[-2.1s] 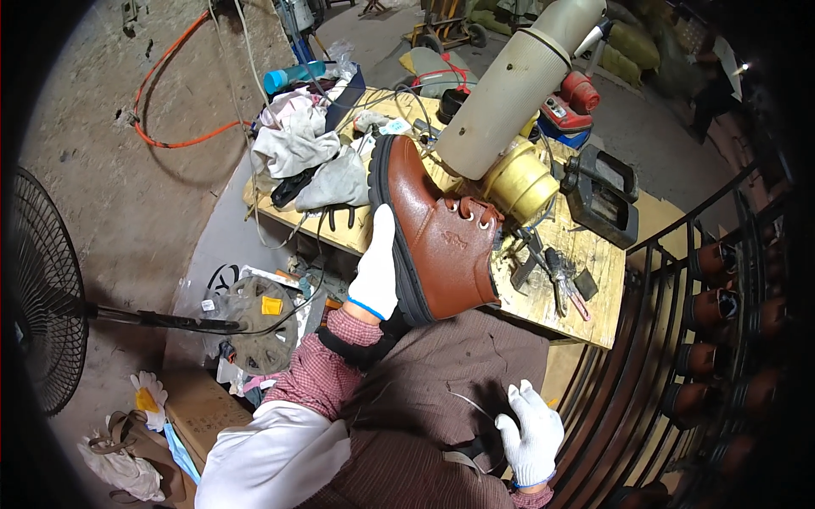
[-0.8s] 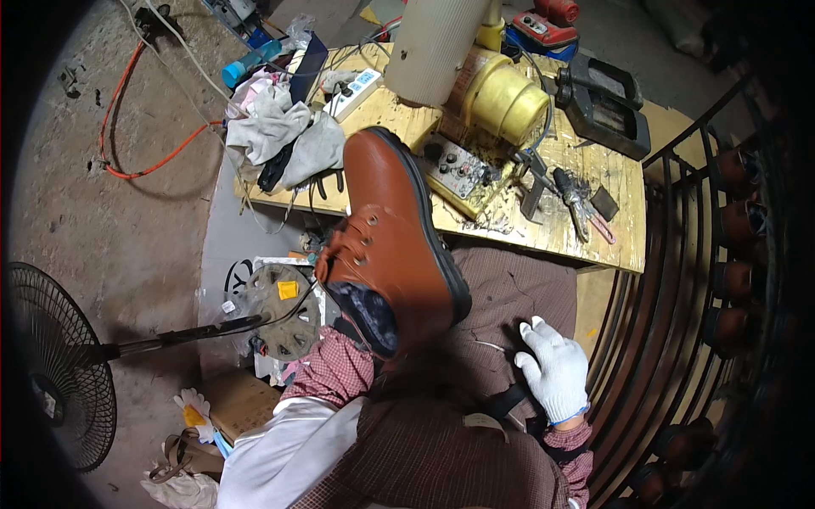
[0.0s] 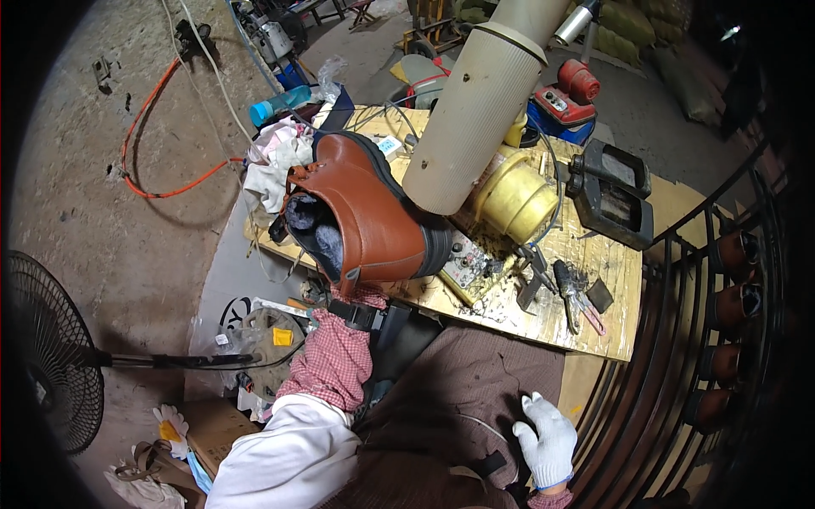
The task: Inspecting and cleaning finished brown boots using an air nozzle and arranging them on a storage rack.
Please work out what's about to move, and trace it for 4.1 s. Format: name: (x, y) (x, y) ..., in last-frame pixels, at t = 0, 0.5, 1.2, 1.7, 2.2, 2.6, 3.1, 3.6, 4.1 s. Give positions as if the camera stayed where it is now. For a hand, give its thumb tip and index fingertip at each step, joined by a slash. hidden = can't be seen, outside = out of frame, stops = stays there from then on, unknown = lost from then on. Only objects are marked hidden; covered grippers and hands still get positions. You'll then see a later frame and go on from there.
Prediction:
brown leather boot: (363, 214) (374, 305) (365, 213) (361, 264) (396, 323) (422, 356) (429, 362) (412, 331) (399, 293)
metal air nozzle gun with blue hose: (536, 274) (536, 274) (536, 274) (537, 260) (537, 368) (520, 382) (514, 371) (471, 418) (481, 414)
left hand: (345, 249)/(382, 238) (374, 297)/(405, 291) (387, 210)/(413, 204) (377, 266)/(401, 260) (431, 310)/(452, 303) (428, 309)/(447, 304) (424, 322)/(442, 316) (376, 332)/(396, 325) (366, 314)/(389, 300)
right hand: (517, 426)/(527, 405) (454, 402)/(439, 384) (528, 404)/(556, 365) (529, 271)/(534, 265) (528, 362)/(513, 354) (500, 382)/(500, 350) (491, 370)/(491, 351) (459, 423)/(467, 422) (467, 420)/(470, 409)

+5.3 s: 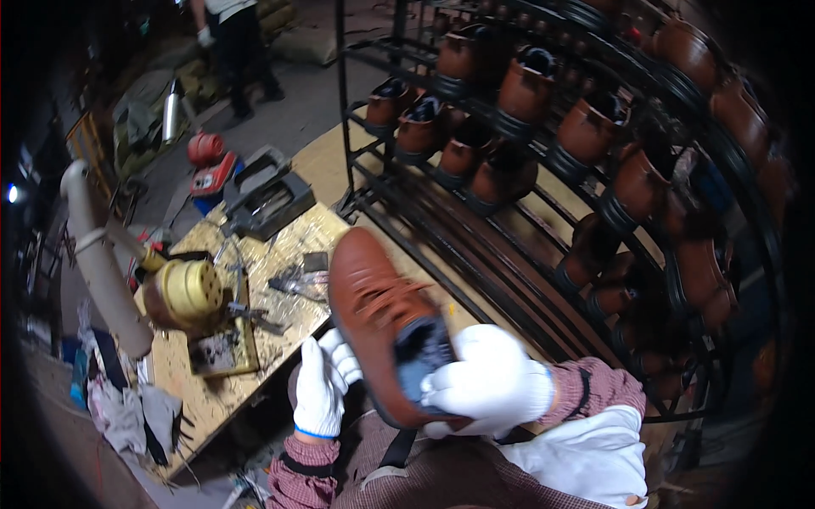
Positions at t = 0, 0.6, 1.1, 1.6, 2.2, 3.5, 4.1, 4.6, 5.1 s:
brown leather boot: (500, 176) (500, 176) (444, 258) (242, 399) (195, 396) (253, 420) (262, 413) (216, 405) (189, 374)
small black-bristled brush: (295, 286) (295, 286) (295, 286) (295, 286) (295, 286) (274, 299) (295, 439) (304, 275) (296, 282)
left hand: (291, 339)/(329, 324) (262, 398)/(293, 389) (305, 392)/(332, 377) (242, 421)/(250, 396) (200, 417)/(205, 392) (240, 394)/(246, 372) (256, 435)/(259, 410) (187, 431)/(196, 390) (173, 402)/(155, 389)
right hand: (444, 417)/(451, 400) (514, 207)/(527, 180) (445, 250)/(460, 248) (349, 436)/(314, 417) (376, 398)/(354, 379) (305, 324)/(288, 300) (317, 411)/(280, 392) (338, 286)/(316, 262) (409, 334)/(391, 304)

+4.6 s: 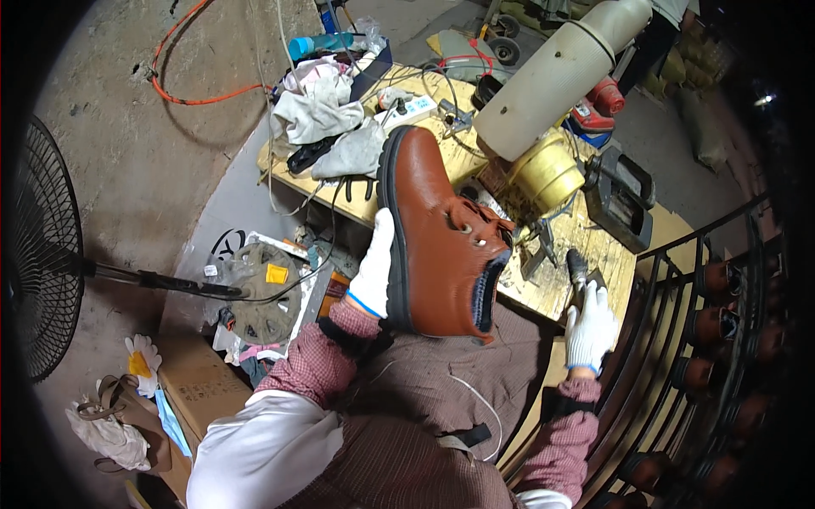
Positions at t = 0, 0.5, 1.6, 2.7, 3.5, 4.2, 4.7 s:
brown leather boot: (436, 239) (457, 197) (425, 174) (399, 146) (401, 174) (403, 178) (397, 232)
left hand: (382, 209)/(439, 208) (412, 183)/(409, 153) (389, 155)/(353, 144) (343, 147)/(373, 148) (398, 169)/(434, 151) (407, 175)/(434, 158) (395, 229)/(429, 214)
right hand: (577, 313)/(596, 285) (554, 400)/(581, 376) (469, 388)/(474, 384) (505, 395)/(510, 382) (499, 403)/(505, 388) (500, 396)/(505, 381) (487, 345)/(497, 312)

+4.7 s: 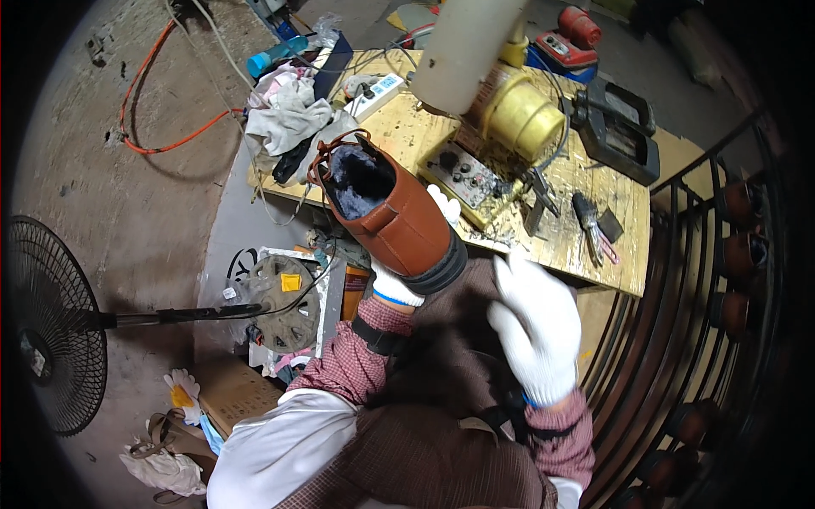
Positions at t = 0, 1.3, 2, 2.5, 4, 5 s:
brown leather boot: (392, 214) (381, 186) (379, 136) (370, 142) (712, 383) (717, 379)
brown leather boot: (730, 312) (730, 312) (730, 312) (730, 312) (730, 312) (627, 321)
left hand: (389, 212)/(420, 189) (359, 192)/(392, 176) (342, 149)/(379, 123) (318, 173)/(358, 155) (533, 300)/(548, 287) (482, 270)/(523, 277)
right hand: (497, 316)/(500, 279) (419, 377)/(408, 371) (548, 363)/(550, 350) (516, 345)/(516, 329) (674, 405)/(683, 410) (606, 387)/(628, 370)

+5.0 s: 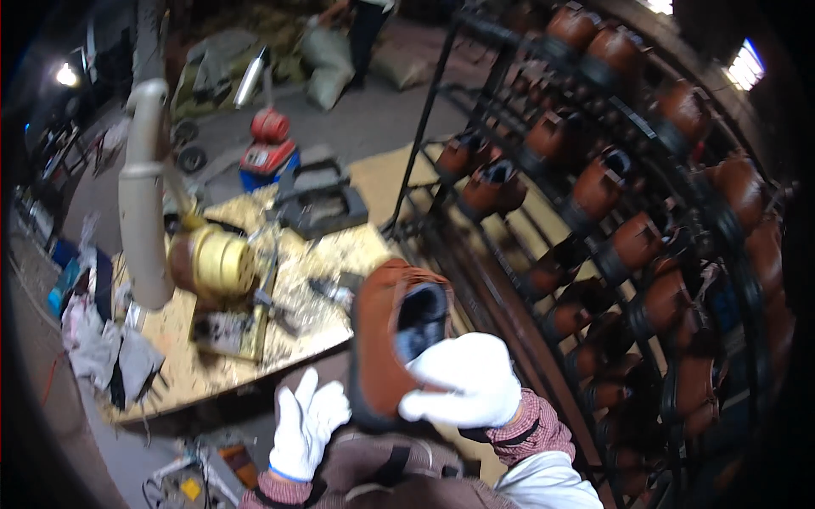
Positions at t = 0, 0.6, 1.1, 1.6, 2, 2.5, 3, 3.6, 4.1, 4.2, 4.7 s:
brown leather boot: (397, 341) (216, 352) (219, 367) (213, 338) (162, 307) (178, 330) (179, 352) (278, 413) (532, 241) (534, 237) (543, 239)
left hand: (275, 389)/(314, 371) (199, 380)/(209, 356) (193, 378)/(192, 357) (170, 350)/(184, 332) (135, 305)/(123, 310) (138, 334)/(135, 347) (137, 368)/(153, 342) (228, 414)/(256, 383) (321, 369)/(338, 359) (319, 370)/(336, 361) (299, 356)/(323, 355)
right hand: (410, 398)/(414, 374) (375, 436)/(359, 406) (377, 427)/(361, 400) (388, 430)/(373, 405) (378, 418)/(363, 394) (274, 386)/(239, 366) (364, 422)/(353, 418) (355, 470)/(312, 443) (519, 258)/(531, 256) (524, 248)/(534, 246) (481, 207)/(487, 205)

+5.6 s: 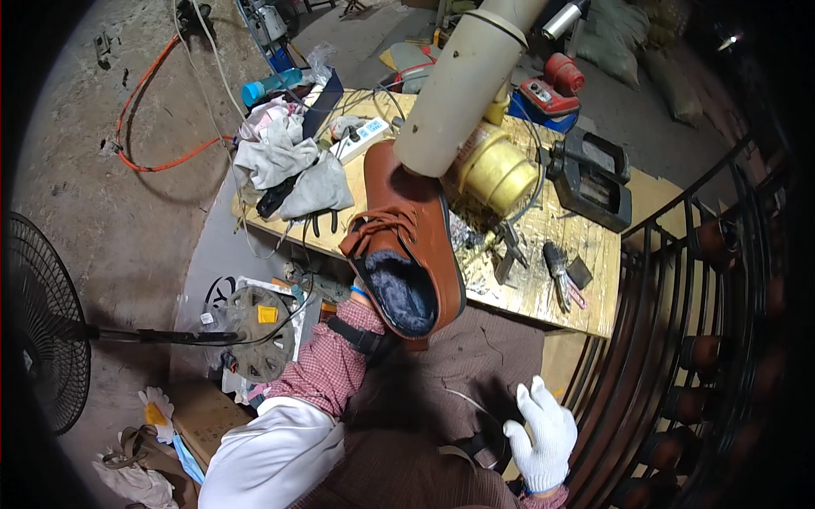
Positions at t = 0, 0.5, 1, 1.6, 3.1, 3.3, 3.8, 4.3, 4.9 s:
brown leather boot: (405, 244) (345, 244) (404, 223) (378, 160) (490, 335) (697, 297) (704, 295) stops
brown leather boot: (712, 239) (712, 239) (712, 239) (712, 239) (712, 239) (712, 239) (708, 228) (639, 293) (387, 240)
left hand: (368, 245)/(400, 238) (338, 236)/(376, 212) (358, 208)/(370, 198) (352, 147)/(317, 148) (433, 309)/(451, 309) (486, 315)/(503, 309) (462, 288)/(468, 297) (466, 305)/(493, 297) (349, 249)/(373, 233)
right hand: (504, 426)/(520, 393) (505, 416)/(515, 382) (498, 417)/(507, 385) (479, 349)/(479, 311) (481, 441)/(489, 415) (665, 332)/(675, 341) (706, 224)/(719, 222) (633, 357)/(647, 345) (522, 423)/(547, 386)

